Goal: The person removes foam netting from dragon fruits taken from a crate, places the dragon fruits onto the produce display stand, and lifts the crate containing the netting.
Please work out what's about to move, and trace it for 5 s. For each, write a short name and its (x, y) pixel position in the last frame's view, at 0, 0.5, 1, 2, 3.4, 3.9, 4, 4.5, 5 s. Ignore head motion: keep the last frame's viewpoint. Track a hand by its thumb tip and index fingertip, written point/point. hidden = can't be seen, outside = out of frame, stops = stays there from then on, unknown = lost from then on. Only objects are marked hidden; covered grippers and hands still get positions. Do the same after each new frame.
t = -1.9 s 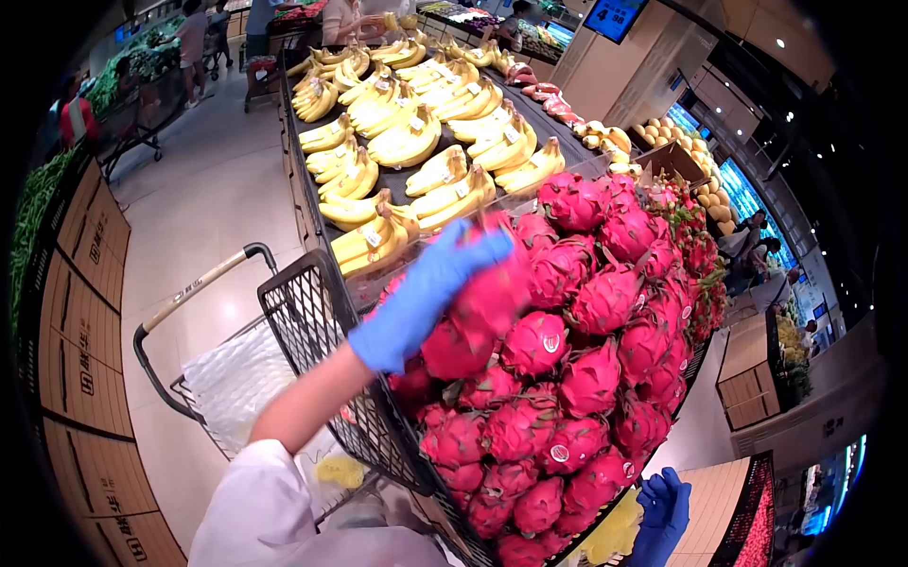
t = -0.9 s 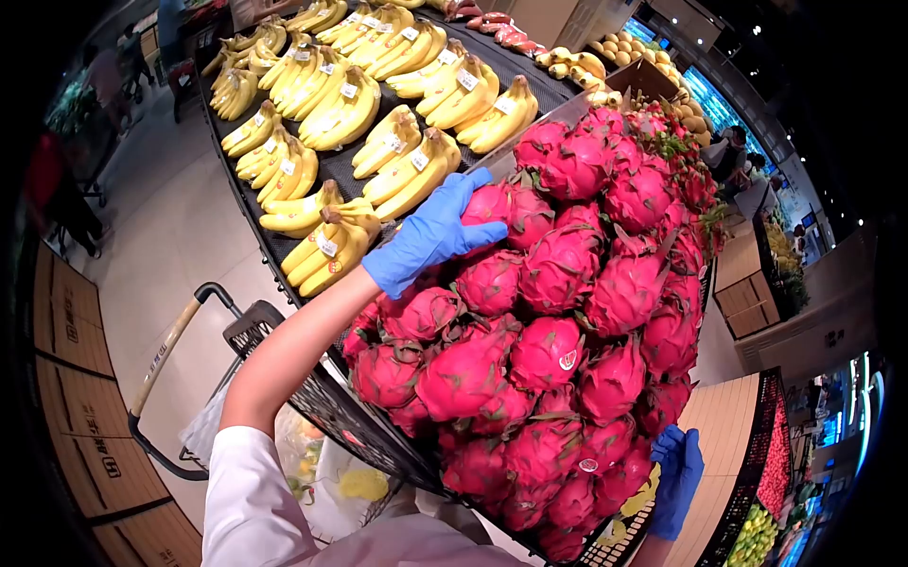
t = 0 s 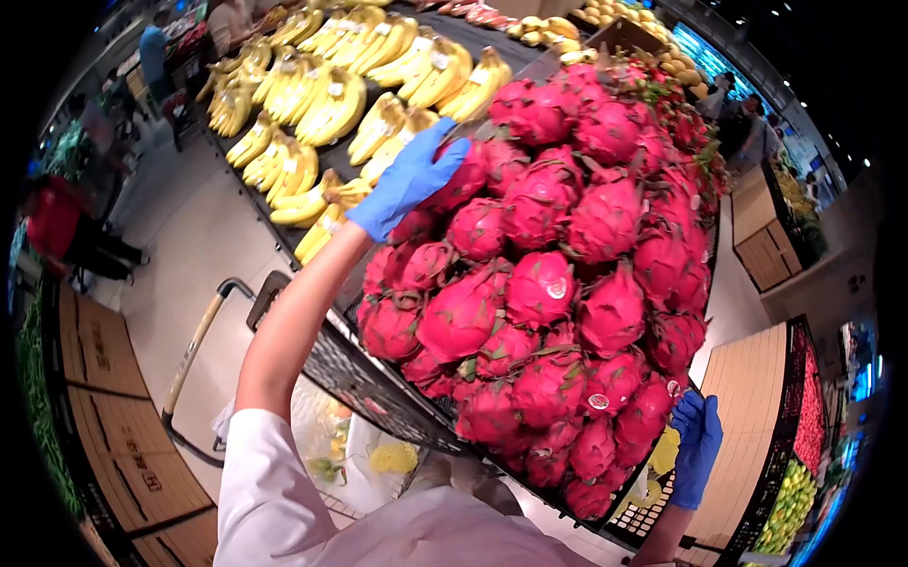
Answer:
red dragon fruit: (458, 173) (568, 200) hidden hidden hidden hidden hidden hidden hidden
red dragon fruit: hidden hidden hidden hidden hidden (590, 406) (590, 406) (590, 406) (609, 368)
black plastic crate: (648, 489) (697, 483) (659, 464) (647, 458) (647, 458) (647, 458) (647, 458) (662, 437) (675, 401)
bunch of yellow foam nets: (661, 456) (661, 456) (661, 456) (610, 483) (625, 475) (630, 486) (627, 484) (636, 458) (703, 342)
white foam net sheet: hidden hidden (709, 426) (696, 436) (646, 448) (564, 442) stops
left hand: (464, 149)/(450, 123) (540, 210)/(545, 178) (731, 513)/(730, 497) (616, 497)/(625, 482) (627, 460)/(627, 452) (628, 484)/(622, 472) (624, 479)/(620, 467) (635, 441)/(637, 435) (648, 382)/(651, 374)
right hand: (714, 398)/(689, 396) (746, 458)/(728, 458) (701, 482)/(692, 484) (685, 449)/(685, 439) (624, 458)/(628, 456) (697, 469)/(712, 461) (685, 471)/(700, 469) (694, 448)/(683, 456) (705, 415)/(697, 425)

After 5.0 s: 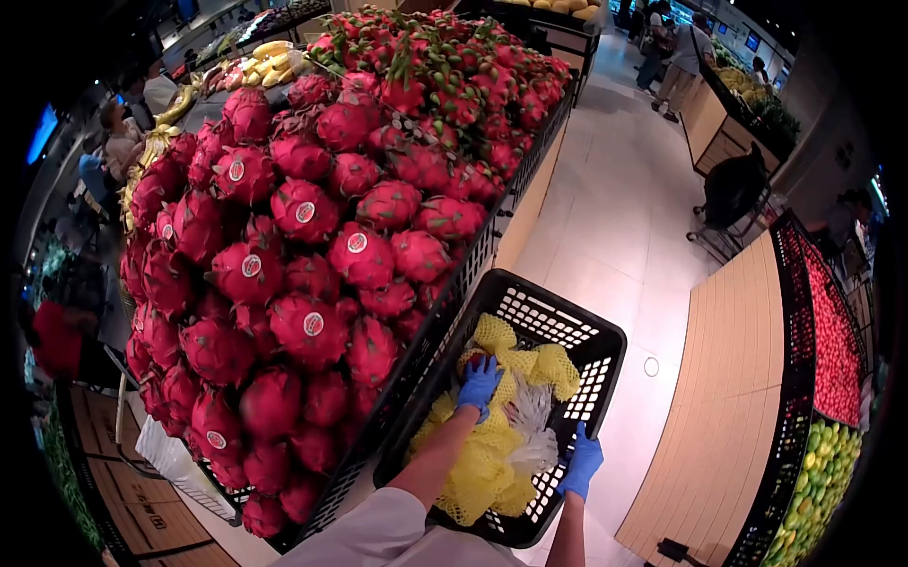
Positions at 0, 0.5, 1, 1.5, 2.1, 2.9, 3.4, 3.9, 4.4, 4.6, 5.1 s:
red dragon fruit: (475, 363) (500, 339) (524, 316) (534, 291) (530, 287) (538, 280) (540, 286) (534, 282) (566, 260) (571, 264) (574, 266)
black plastic crate: (506, 408) (553, 370) (587, 326) (590, 297) (578, 288) stops
bunch of yellow foam nets: (490, 432) (490, 432) (490, 432) (490, 432) (490, 432) (490, 432) (490, 432) (490, 432) (490, 432) (490, 432) (565, 331)
left hand: (490, 380)/(500, 367) (528, 350)/(535, 340) (554, 313)/(556, 311) (563, 283)/(565, 282) (565, 274)/(568, 274) (563, 268)/(566, 265) (557, 296)/(561, 288) (567, 258)/(561, 257) (576, 237)/(550, 240) (572, 238)/(556, 249) (562, 244)/(559, 245)
right hand: (581, 423)/(575, 436) (615, 392)/(611, 408) (639, 331)/(638, 349) (646, 290)/(646, 307) (658, 241)/(670, 239) (585, 237)/(578, 249) (547, 254)/(555, 255) (545, 265)/(547, 256) (567, 243)/(571, 241) (570, 246)/(574, 242) (572, 253)/(577, 247)

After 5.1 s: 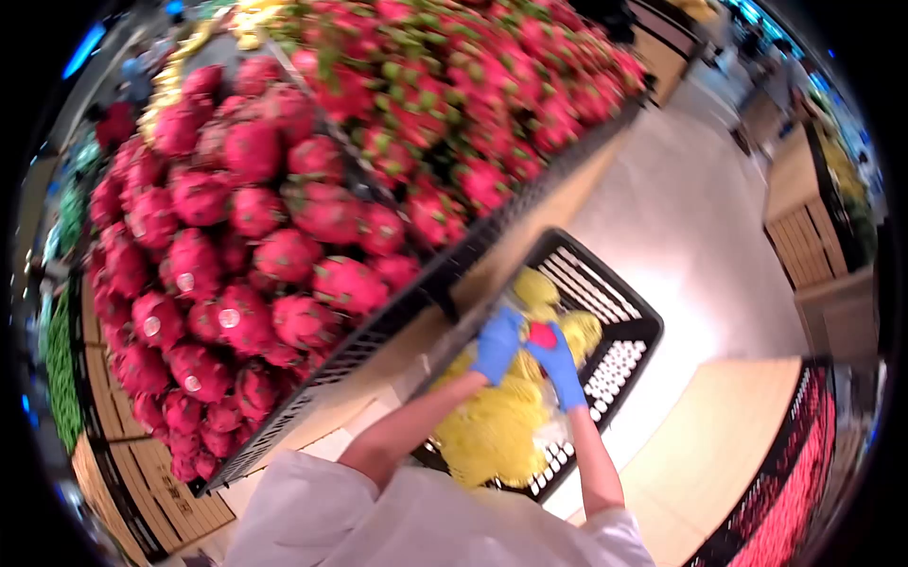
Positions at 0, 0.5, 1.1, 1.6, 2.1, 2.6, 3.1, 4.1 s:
red dragon fruit: (542, 336) (608, 345) (629, 348) (260, 118) (218, 74) (258, 76) stops
green-tipped dragon fruit: hidden hidden hidden hidden hidden hidden (321, 10) (464, 162)
bunch of yellow foam nets: (497, 404) (502, 399) (504, 387) stops
left hand: (517, 326)/(515, 324) (497, 330)/(489, 329) (566, 340)/(587, 354) (224, 85)/(247, 63) (234, 54)/(214, 44) (249, 12)/(224, 2) outside (453, 132)/(436, 107)
right hand: (526, 341)/(544, 327) (637, 344)/(615, 324) (626, 371)/(658, 323) (318, 208)/(348, 77) (340, 133)/(347, 113) (460, 62)/(462, 62) (507, 104)/(500, 105) (446, 201)/(508, 154)

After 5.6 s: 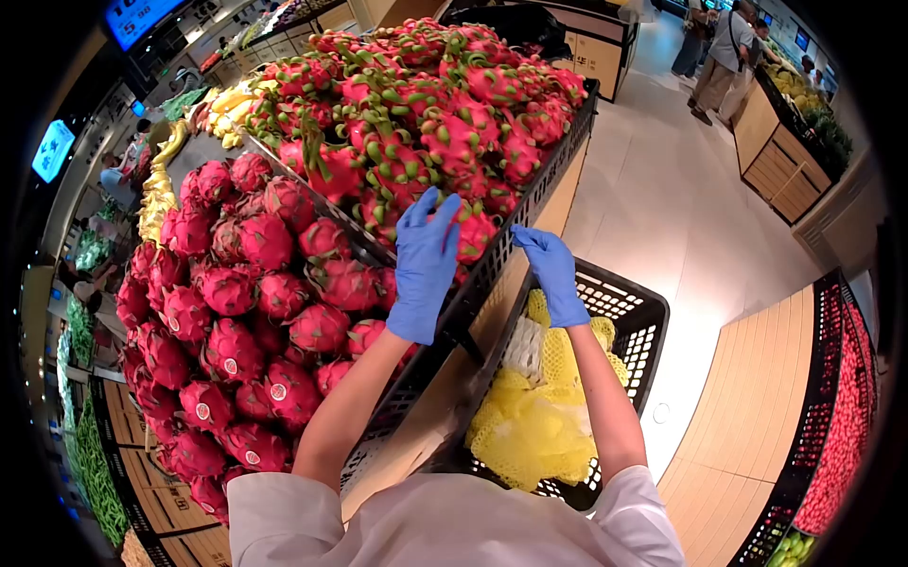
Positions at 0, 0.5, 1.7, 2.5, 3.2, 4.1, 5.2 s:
red dragon fruit: hidden hidden (553, 376) (565, 336) (562, 349) (502, 348) (239, 195)
black plastic crate: (556, 386) (556, 386) (556, 386) (556, 386) (556, 386) (556, 386) (534, 381)
bunch of yellow foam nets: (539, 411) (539, 411) (547, 418) (545, 415) (562, 394) (537, 405) (537, 405)
left hand: (448, 229)/(453, 194) (530, 310)/(538, 290) (538, 367)/(539, 363) (571, 351)/(556, 323) (569, 352)/(560, 318) (457, 327)/(492, 313) (231, 203)/(255, 165)
right hand: (520, 235)/(519, 228) (631, 354)/(623, 352) (547, 429)/(538, 410) (548, 395)/(550, 386) (603, 328)/(599, 318) (613, 309)/(628, 297) (586, 280)/(584, 272)

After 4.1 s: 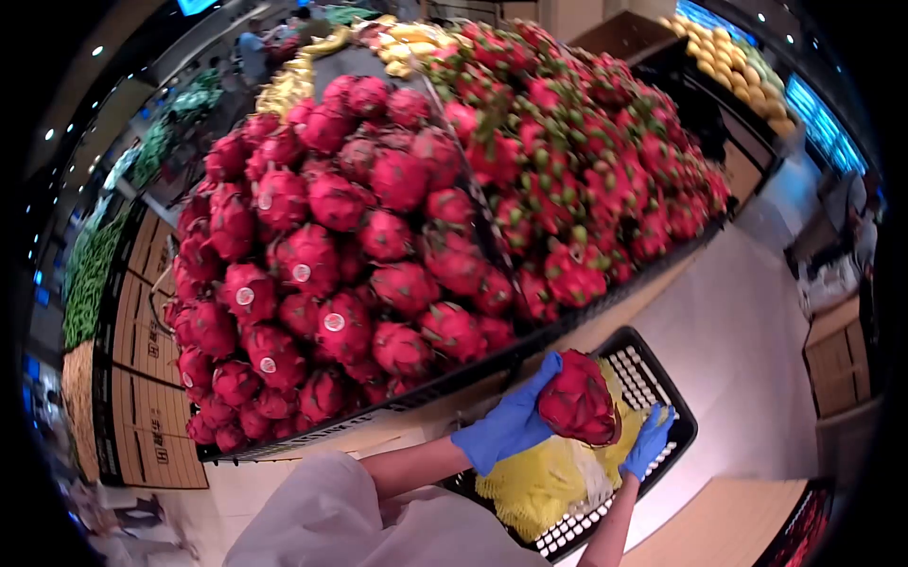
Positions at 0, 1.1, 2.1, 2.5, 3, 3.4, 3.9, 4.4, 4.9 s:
red dragon fruit: (577, 398) (396, 123) hidden hidden hidden hidden hidden hidden hidden
bunch of yellow foam nets: (546, 468) (546, 468) (575, 446) (572, 445) (570, 444) (562, 447) (552, 450) (567, 443) (570, 533)
white foam net sheet: (564, 399) (564, 399) (564, 399) (564, 399) (564, 399) (564, 399) (590, 425) (614, 415) (614, 415)
left hand: (552, 360)/(583, 364) (384, 126)/(427, 106) (529, 466)/(571, 445) (530, 466)/(528, 467) (530, 472)/(531, 470) (575, 457)/(600, 430) (531, 476)/(557, 446) (569, 473)/(592, 433) (548, 423)/(553, 424)
right hand: (655, 411)/(671, 407) (659, 376)/(659, 367) (587, 451)/(597, 432) (580, 445)/(604, 423) (584, 434)/(626, 412) (504, 485)/(527, 463) (573, 427)/(598, 400) (621, 430)/(639, 407) (595, 510)/(600, 509)

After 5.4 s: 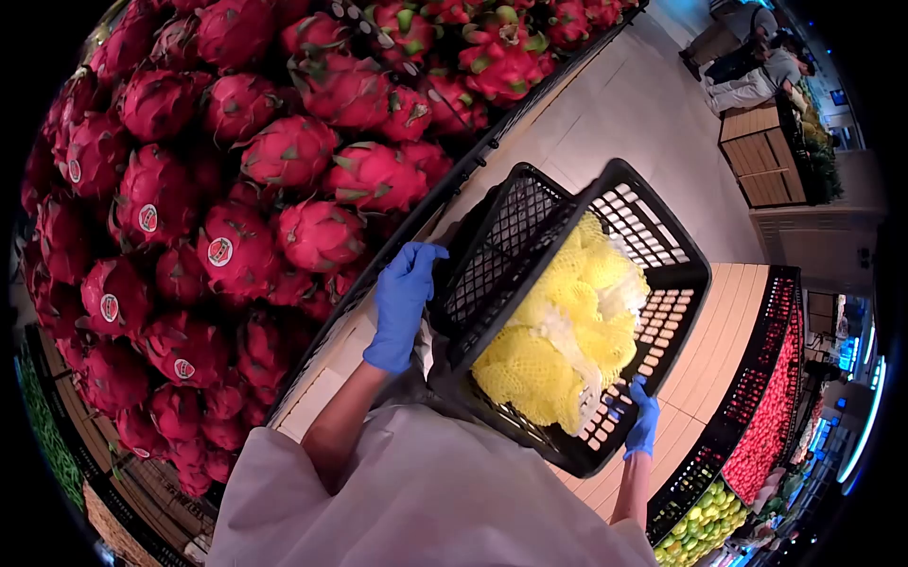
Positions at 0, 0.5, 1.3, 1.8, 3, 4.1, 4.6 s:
black plastic crate: (575, 323) (627, 368) (621, 323) hidden outside (83, 446) (94, 379)
left hand: (429, 249)/(444, 255) (464, 302)/(455, 282) (533, 337)/(533, 311) unknown
right hand: (636, 384)/(637, 378) (656, 438)/(657, 431) (673, 381)/(666, 377) unknown

